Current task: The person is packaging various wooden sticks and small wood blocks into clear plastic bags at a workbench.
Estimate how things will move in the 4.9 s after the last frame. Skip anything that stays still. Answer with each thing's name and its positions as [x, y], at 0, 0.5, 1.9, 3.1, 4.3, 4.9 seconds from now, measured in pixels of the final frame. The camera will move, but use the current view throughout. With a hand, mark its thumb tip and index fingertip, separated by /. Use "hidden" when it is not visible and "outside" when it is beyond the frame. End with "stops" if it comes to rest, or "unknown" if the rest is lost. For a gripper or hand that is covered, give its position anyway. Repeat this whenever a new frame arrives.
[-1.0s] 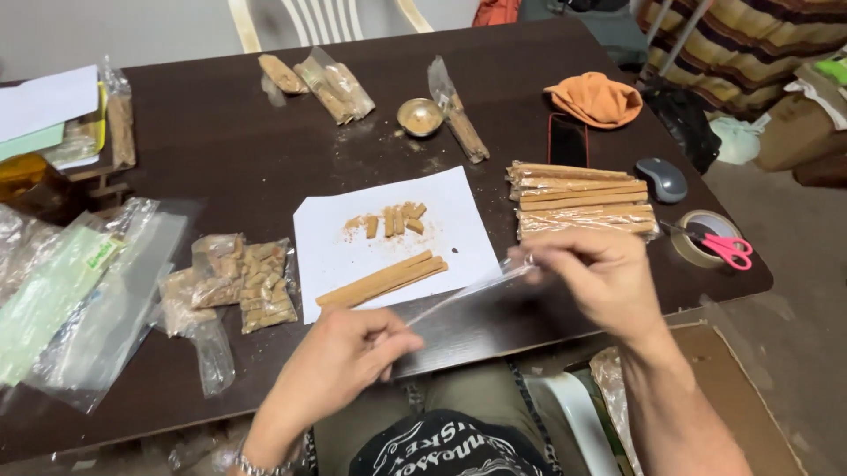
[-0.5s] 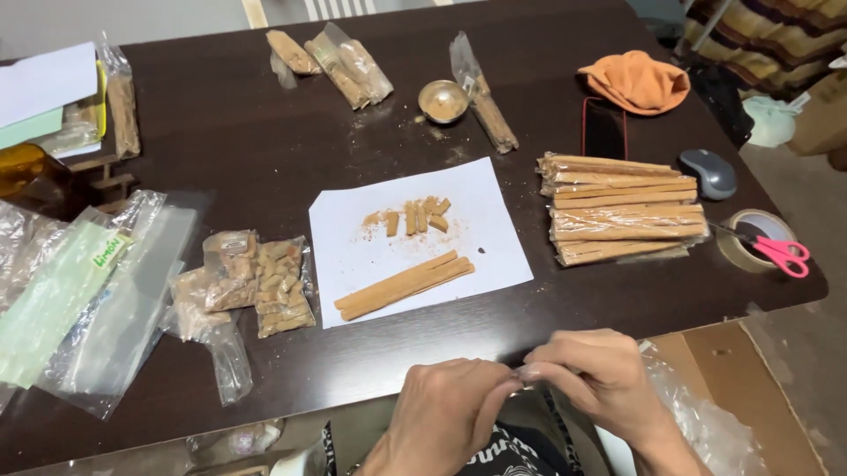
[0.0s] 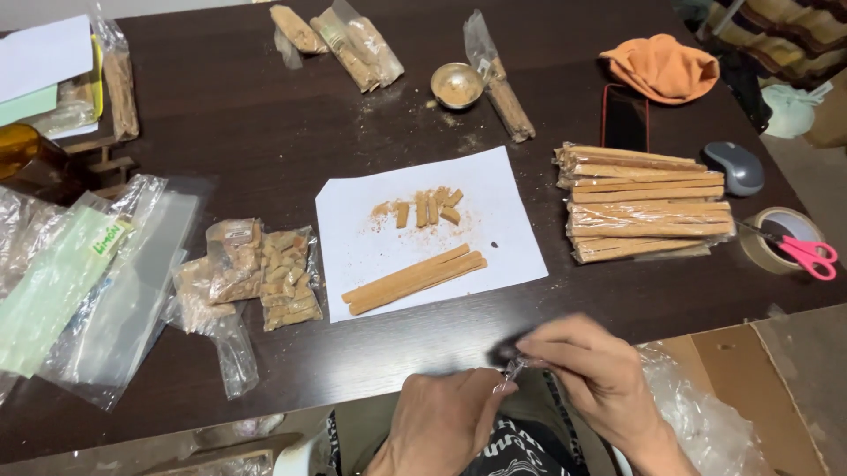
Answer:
clear plastic bag: [511, 370] [519, 384] [582, 312] [455, 247] [465, 239] [465, 241]
bunch of long wooden sticks: [414, 279] [414, 279] [407, 269] [369, 121] [453, 112] [463, 241]
left hand: [509, 386]/[484, 404] [497, 389]/[490, 412] [389, 282]/[416, 287] [404, 139]/[393, 92] [499, 184]/[480, 96] [490, 239]/[487, 179]
right hand: [541, 359]/[523, 350] [544, 394]/[563, 367] [644, 329]/[618, 315] [482, 262]/[479, 265] [470, 164]/[464, 166] [476, 191]/[476, 184]

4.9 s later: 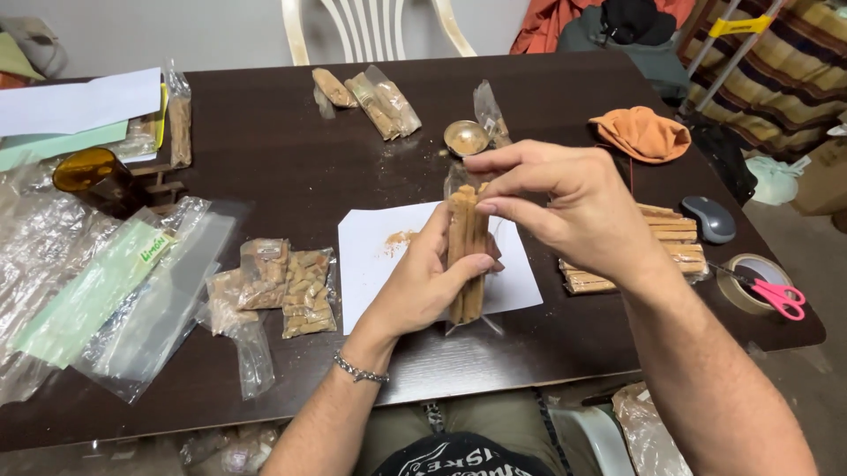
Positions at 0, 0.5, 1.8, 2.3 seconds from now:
clear plastic bag: [467, 251] [493, 217] [543, 281] [520, 306]
bunch of long wooden sticks: [466, 254] [490, 231] [534, 288] [509, 312]
left hand: [489, 254]/[487, 206] [501, 294]/[492, 250] [503, 283]/[497, 300] [451, 317]/[453, 319]
right hand: [478, 207]/[478, 202] [501, 181]/[502, 163] [529, 287]/[523, 258] [519, 295]/[527, 272]

